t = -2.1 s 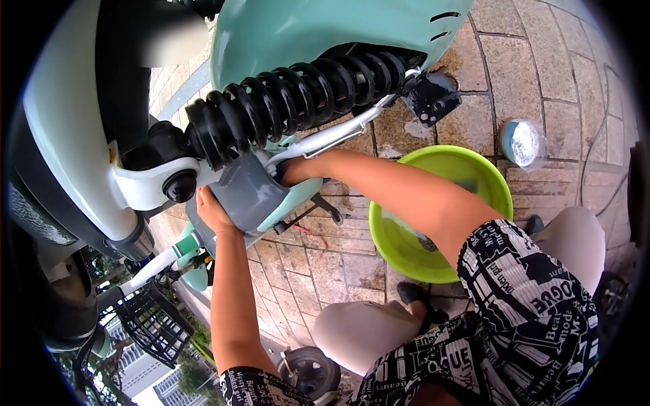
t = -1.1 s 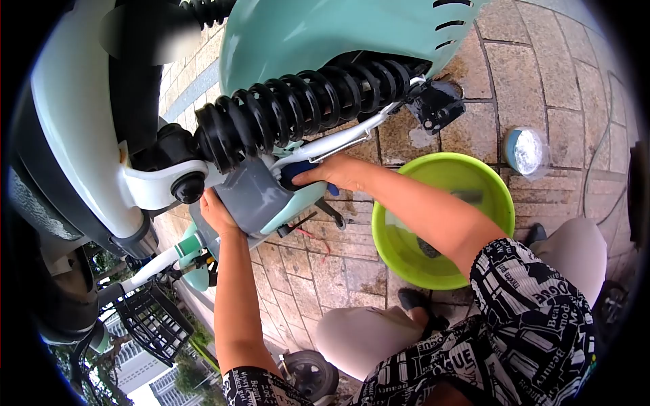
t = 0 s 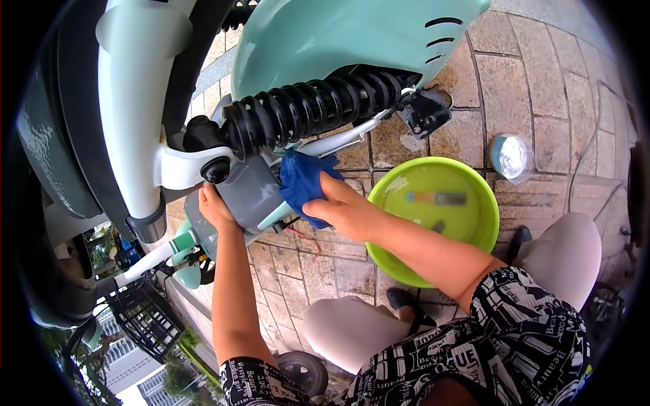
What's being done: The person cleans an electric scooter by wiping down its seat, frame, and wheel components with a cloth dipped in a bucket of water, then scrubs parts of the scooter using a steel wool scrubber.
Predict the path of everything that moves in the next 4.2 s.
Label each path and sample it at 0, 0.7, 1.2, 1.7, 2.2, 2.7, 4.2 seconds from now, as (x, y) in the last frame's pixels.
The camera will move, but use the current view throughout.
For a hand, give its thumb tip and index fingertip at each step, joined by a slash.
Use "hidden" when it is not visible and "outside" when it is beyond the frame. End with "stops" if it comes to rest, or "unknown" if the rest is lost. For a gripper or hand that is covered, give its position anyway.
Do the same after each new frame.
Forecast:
blue cloth: (304, 183) (268, 168) (267, 161) (263, 164) (243, 184) (227, 200) (249, 177)
right hand: (303, 205)/(299, 193) (264, 211)/(265, 172) (258, 196)/(274, 167) (253, 203)/(287, 175) (232, 191)/(261, 186) (222, 221)/(241, 180) (236, 184)/(251, 160)

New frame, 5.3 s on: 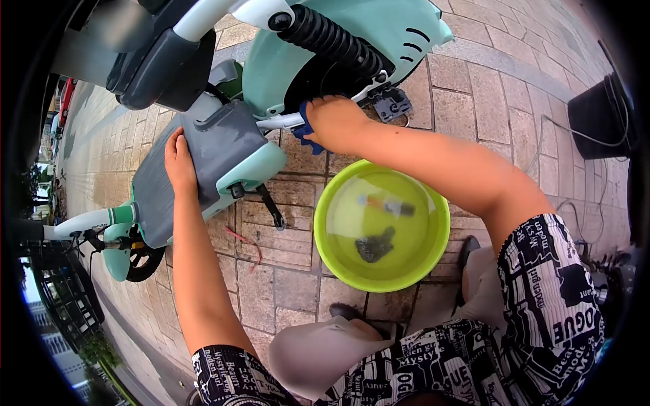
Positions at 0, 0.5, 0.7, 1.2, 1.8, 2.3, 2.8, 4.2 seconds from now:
blue cloth: (307, 126) (318, 114) (307, 155) (268, 145) (274, 164) (272, 157) (269, 150) (265, 142)
right hand: (312, 135)/(314, 115) (328, 129)/(319, 118) (312, 163)/(310, 154) (290, 125)/(270, 124) (271, 155)/(264, 157) (268, 103)/(259, 110) (274, 143)/(263, 144) (266, 137)/(255, 132)

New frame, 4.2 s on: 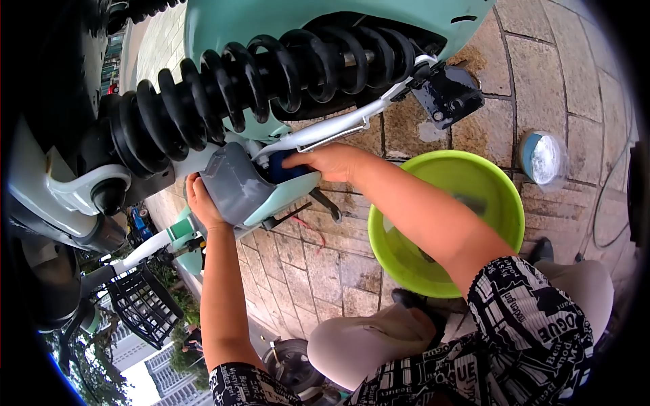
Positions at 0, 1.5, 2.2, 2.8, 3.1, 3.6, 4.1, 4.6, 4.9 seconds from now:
blue cloth: (284, 165) (323, 158) (263, 142) (202, 154) (210, 167) (187, 109) (173, 106) (223, 136) (219, 140)
left hand: (198, 178)/(204, 171) (195, 177)/(200, 165) (195, 173)/(197, 162) (212, 191)/(187, 174) (174, 178)/(151, 165) (180, 156)/(164, 150) (179, 160)/(165, 155) (178, 159)/(165, 152) (183, 151)/(170, 141)
right hand: (282, 163)/(271, 152) (320, 163)/(316, 153) (258, 148)/(257, 136) (193, 175)/(217, 156) (196, 166)/(207, 157) (202, 137)/(184, 121) (194, 127)/(162, 97) (261, 160)/(229, 149) (266, 163)/(228, 156)

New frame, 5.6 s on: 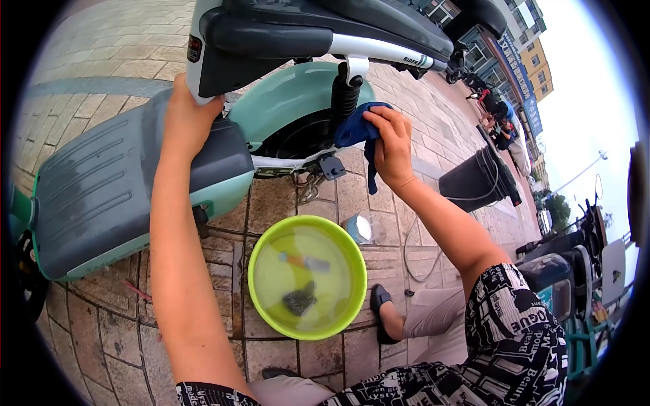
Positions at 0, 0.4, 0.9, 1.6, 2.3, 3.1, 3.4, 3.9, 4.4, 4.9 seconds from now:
blue cloth: (360, 126) (369, 105) (377, 92) (352, 142) (380, 105) (367, 100) (379, 120) (390, 112) (399, 110) (434, 75)
left hand: (219, 94)/(201, 80) (221, 92)/(201, 76) (223, 94)/(206, 80) (223, 91)/(206, 75) (212, 97)/(203, 81) (203, 94)/(192, 86) (191, 97)/(183, 87) (201, 101)/(190, 83) (197, 100)/(182, 85) (200, 96)/(177, 84)
right hand: (377, 130)/(366, 113) (375, 94)/(371, 81) (357, 87)/(354, 68) (358, 144)/(360, 132) (371, 115)/(379, 94) (372, 104)/(359, 111) (378, 121)/(372, 117) (389, 118)/(381, 110) (399, 111)/(390, 106) (439, 75)/(423, 75)

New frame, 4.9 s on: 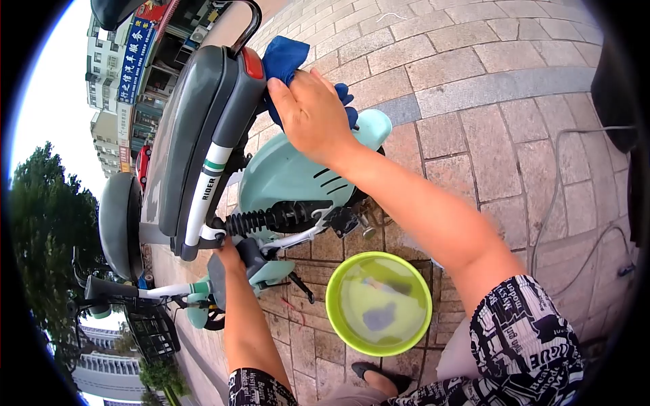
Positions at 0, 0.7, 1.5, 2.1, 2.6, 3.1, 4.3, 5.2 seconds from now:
blue cloth: (289, 69) (272, 150) (246, 199) (247, 208) (248, 187) (252, 186) (260, 226) (237, 241)
left hand: (228, 232)/(218, 230) (230, 232)/(219, 228) (231, 231)/(220, 224) (230, 231)/(218, 224) (236, 235)/(222, 234) (239, 230)/(240, 224) (234, 216)/(237, 203) (244, 267)/(246, 270)
right hand: (273, 84)/(280, 96) (249, 191)/(243, 177) (226, 236)/(227, 225) (234, 239)/(230, 229) (245, 182)/(256, 196) (255, 195)/(257, 171) (217, 222)/(213, 217) (231, 230)/(243, 224)

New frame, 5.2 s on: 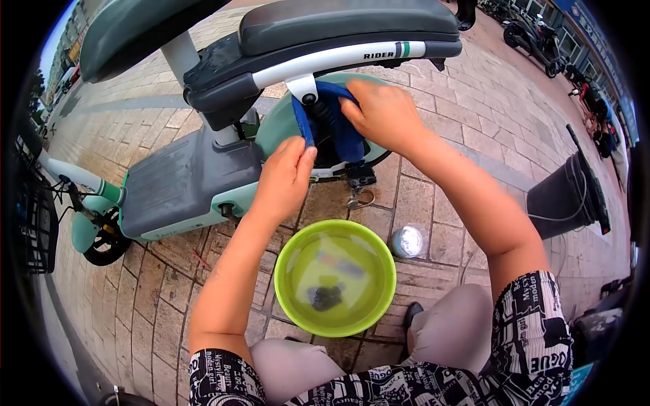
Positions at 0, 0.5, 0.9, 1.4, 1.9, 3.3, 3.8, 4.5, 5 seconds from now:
blue cloth: (335, 117) (336, 119) (317, 136) (332, 153) (350, 151) (358, 146) (365, 152) (374, 168) (381, 177)
left hand: (312, 151)/(300, 158) (289, 88)/(289, 79) (300, 155)/(297, 163) (334, 195)/(326, 196) (334, 166)/(326, 170) (333, 180)/(327, 180) (354, 198)/(345, 200) (327, 153)/(330, 147) (339, 169)/(340, 162)
right hand: (342, 103)/(360, 106) (376, 135)/(387, 145) (346, 132)/(362, 142) (355, 126)/(366, 128) (364, 183)/(372, 178) (378, 125)/(376, 127) (377, 138)/(377, 136) (384, 147)/(384, 155) (395, 168)/(399, 177)

